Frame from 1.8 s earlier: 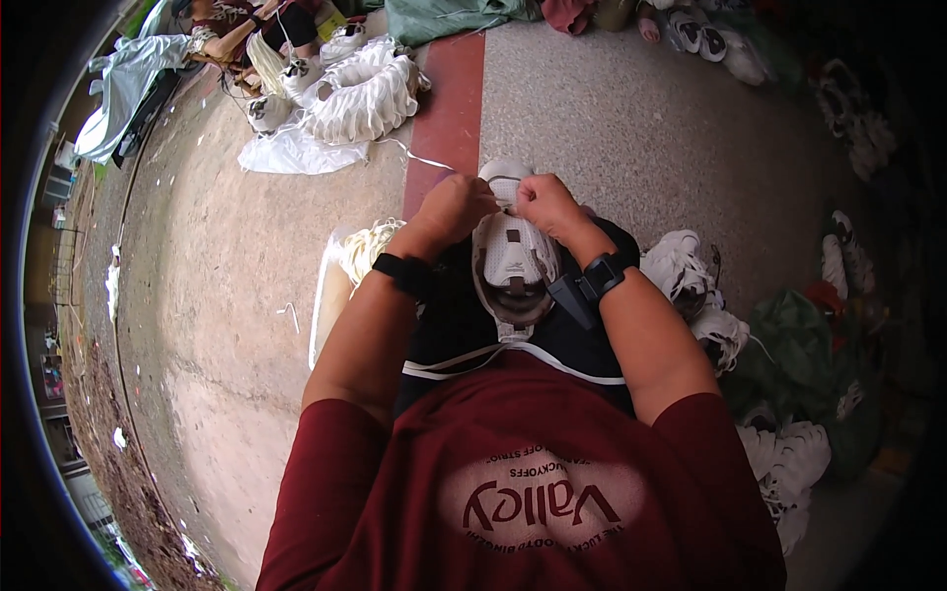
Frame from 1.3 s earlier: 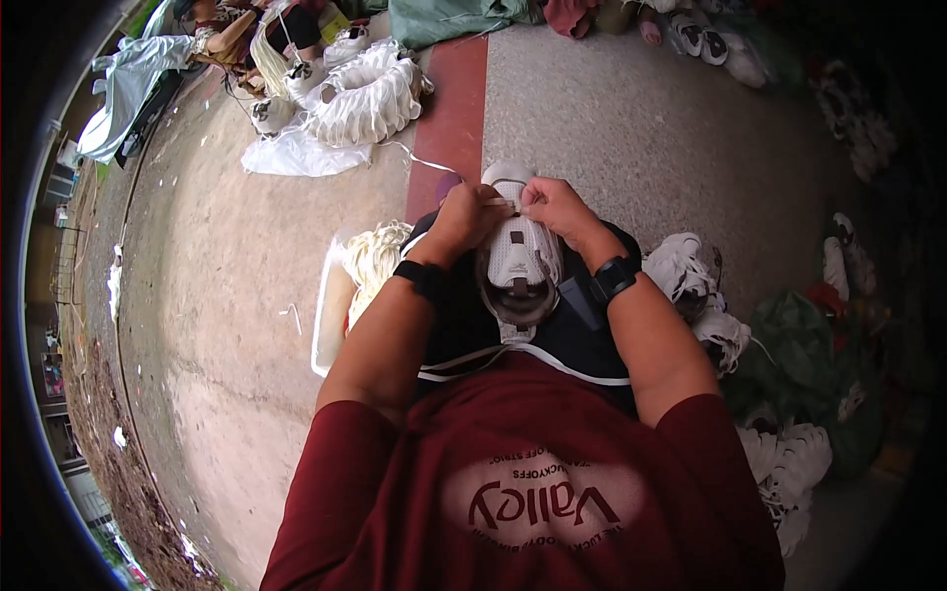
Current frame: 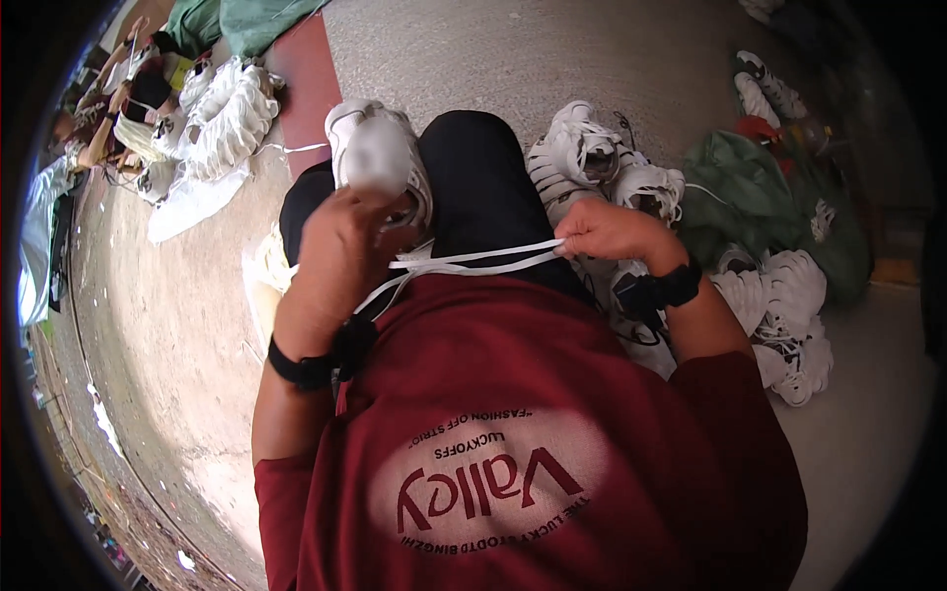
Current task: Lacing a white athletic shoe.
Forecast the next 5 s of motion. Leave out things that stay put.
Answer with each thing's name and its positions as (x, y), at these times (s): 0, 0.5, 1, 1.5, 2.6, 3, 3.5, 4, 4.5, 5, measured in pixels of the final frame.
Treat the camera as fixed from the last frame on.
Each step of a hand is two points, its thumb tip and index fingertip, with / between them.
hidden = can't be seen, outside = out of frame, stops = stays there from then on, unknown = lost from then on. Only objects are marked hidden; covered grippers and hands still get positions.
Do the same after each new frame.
flat white shoelace: (473, 262) (564, 232) (559, 212) (537, 237) (476, 150) (412, 205) (467, 224) (488, 220) (440, 195) (460, 203)
left hand: (401, 237)/(399, 212) (532, 249)/(525, 239) (532, 227)/(517, 229) (517, 236)/(512, 233) (338, 249)/(339, 254) (306, 298)/(303, 291) (491, 249)/(489, 221) (503, 240)/(503, 234) (449, 196)/(466, 213) (469, 223)/(481, 244)
right hand: (560, 251)/(573, 254) (603, 230)/(598, 242) (580, 215)/(573, 237) (553, 257)/(552, 270) (585, 107)/(605, 137) (544, 135)/(564, 165) (475, 227)/(498, 241) (498, 207)/(515, 230) (466, 189)/(448, 201) (462, 187)/(438, 203)

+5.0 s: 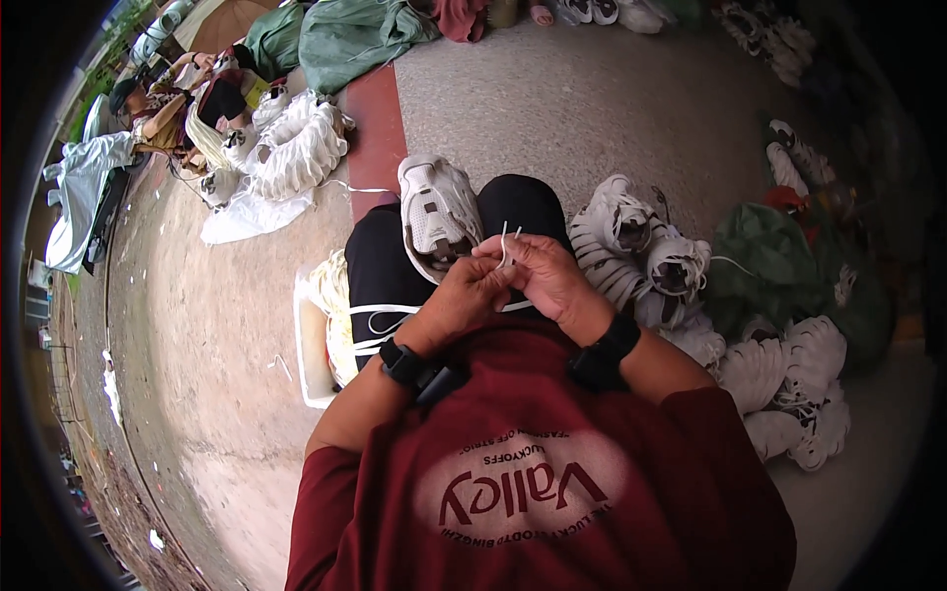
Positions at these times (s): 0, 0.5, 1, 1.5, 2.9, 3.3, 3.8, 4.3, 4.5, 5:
flat white shoelace: (507, 251) (520, 244) (472, 205) (451, 250) (396, 293) (415, 299) (427, 273) (400, 297) (388, 296) (371, 368)
left hand: (513, 268)/(522, 288) (478, 276)/(483, 289) (271, 296)/(279, 293) (241, 331)/(245, 325) (194, 376)/(196, 369) (203, 370)/(207, 366) (172, 330)/(182, 321) (133, 327)/(155, 311) (131, 336)/(154, 320) (136, 389)/(148, 369)
right hand: (511, 238)/(490, 249) (615, 170)/(604, 180) (796, 133)/(793, 139) (819, 176)/(823, 164) (847, 174)/(847, 157) (856, 181)/(857, 170) (863, 223)/(865, 216) (844, 253)/(847, 248) (837, 255)/(840, 252) (797, 242)/(797, 241)

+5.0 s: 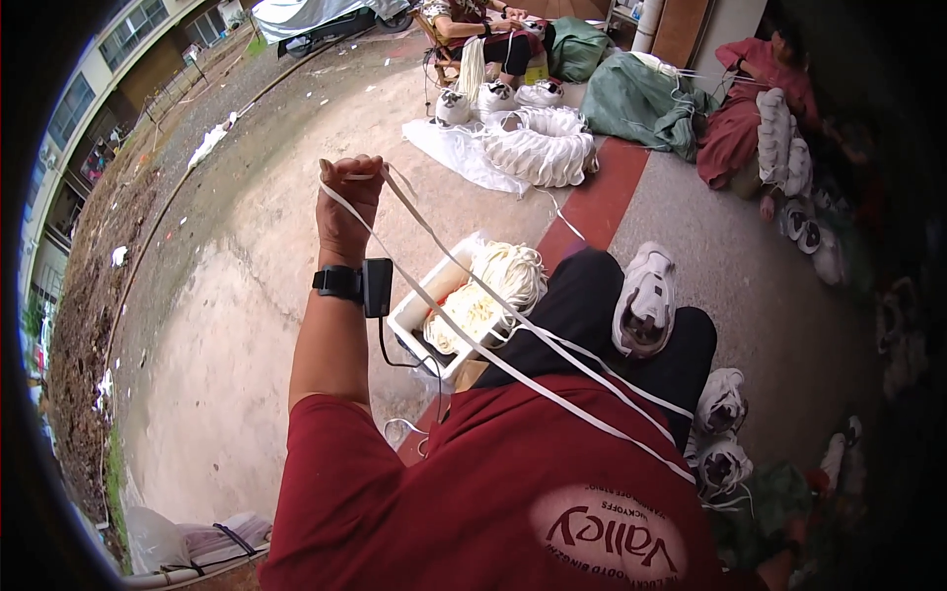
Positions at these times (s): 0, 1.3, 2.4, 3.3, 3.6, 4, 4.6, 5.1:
flat white shoelace: (518, 352) (707, 240) (562, 366) (578, 306) (584, 301) (595, 290) (646, 313) (610, 289)
left hand: (324, 161)/(359, 163) (357, 257)/(375, 264) (414, 298)/(427, 309) (568, 298)/(568, 295) (576, 288)/(575, 286) (432, 260)/(441, 273) (640, 306)/(644, 287) (520, 258)/(521, 263)
right hand: (807, 508)/(807, 508) (865, 187)/(859, 197) (770, 203)/(767, 199) (596, 325)/(585, 302) (602, 317)/(587, 312) (754, 321)/(750, 328) (661, 320)/(659, 326) (694, 328)/(693, 338)

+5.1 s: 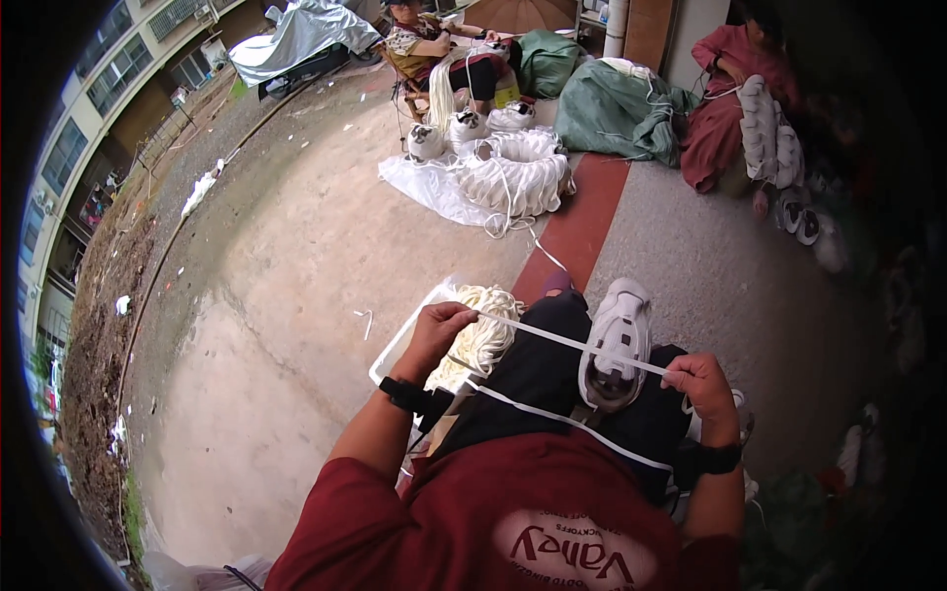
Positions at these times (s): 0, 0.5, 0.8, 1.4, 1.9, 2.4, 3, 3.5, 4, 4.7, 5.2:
flat white shoelace: (570, 343) (630, 358) (634, 359) (620, 366) (610, 368) (609, 369) (608, 371) (604, 374) (607, 367) (621, 354) (626, 358)
left hand: (475, 315)/(478, 320) (634, 363)/(638, 335) (644, 369)/(636, 352) (608, 358)/(604, 356) (596, 361)/(592, 359) (594, 363)/(590, 359) (592, 363)/(590, 359) (589, 365)/(587, 363) (615, 376)/(615, 365) (612, 361)/(612, 357) (618, 347)/(615, 342)
right hand: (667, 378)/(666, 388) (628, 372)/(630, 377) (638, 374)/(641, 383) (636, 372)/(636, 383) (628, 372)/(630, 383) (627, 373)/(629, 384) (625, 375)/(628, 386) (622, 377)/(625, 389) (612, 372)/(617, 383) (629, 356)/(633, 362) (629, 361)/(643, 358)

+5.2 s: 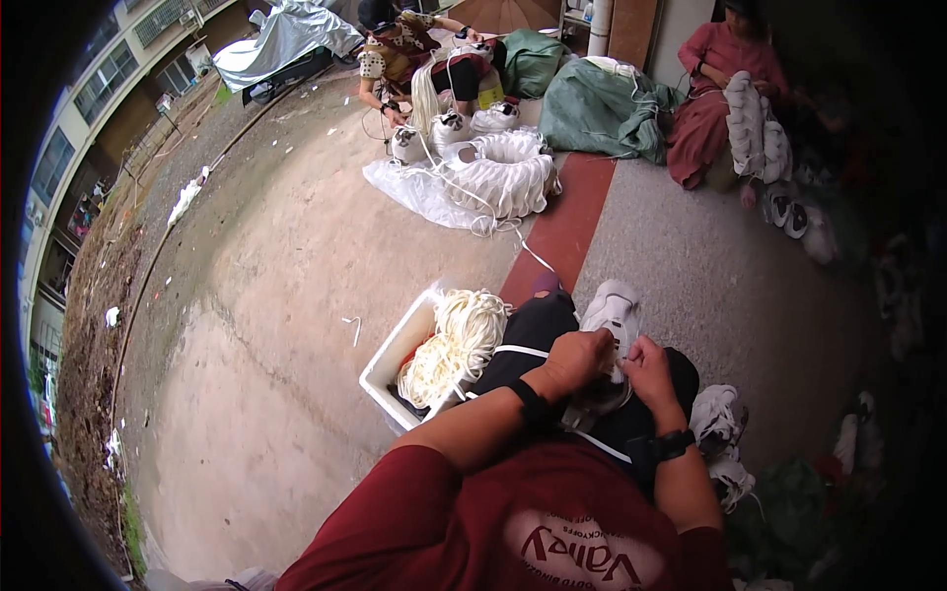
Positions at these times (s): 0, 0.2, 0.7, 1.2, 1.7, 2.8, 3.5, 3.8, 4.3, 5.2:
flat white shoelace: (617, 359) (618, 358) (617, 360) (608, 332) (604, 321) (605, 319) (606, 320) (608, 320) (614, 321) (621, 304)
left hand: (609, 349)/(606, 343) (608, 351)/(605, 345) (606, 349)/(605, 342) (590, 325)/(587, 323) (594, 322)/(591, 318) (592, 317)/(591, 314) (591, 316)/(590, 313) (594, 314)/(592, 315) (606, 320)/(601, 315) (612, 323)/(610, 318)
right hand: (621, 362)/(635, 359) (620, 364)/(634, 361) (621, 362)/(635, 361) (625, 339)/(630, 337) (611, 326)/(623, 325) (609, 327)/(622, 326) (611, 328)/(622, 326) (615, 329)/(625, 325) (616, 333)/(623, 326) (622, 327)/(624, 327)

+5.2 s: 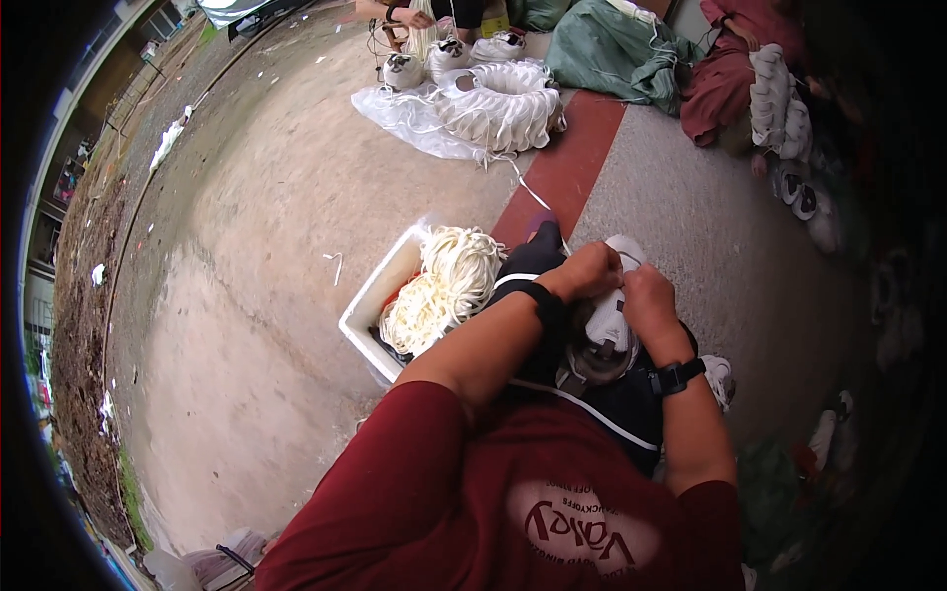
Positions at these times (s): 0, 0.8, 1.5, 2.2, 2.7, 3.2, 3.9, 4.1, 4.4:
flat white shoelace: (629, 262) (642, 291) (628, 279) (612, 275) (614, 276) (573, 274) (576, 276) (613, 280) (583, 274)
left hand: (617, 281)/(615, 274) (623, 285)/(620, 277) (596, 273)/(592, 265) (351, 271)/(353, 273) (306, 319)/(306, 321) (327, 346)/(322, 349) (446, 281)/(452, 281) (581, 285)/(590, 282) (621, 316)/(616, 312)
right hand: (628, 288)/(630, 287) (657, 302)/(657, 305) (666, 289)/(669, 291) (795, 497)/(796, 499) (699, 362)/(700, 365) (636, 279)/(640, 287) (634, 281)/(637, 285) (628, 301)/(630, 298) (640, 311)/(636, 302)

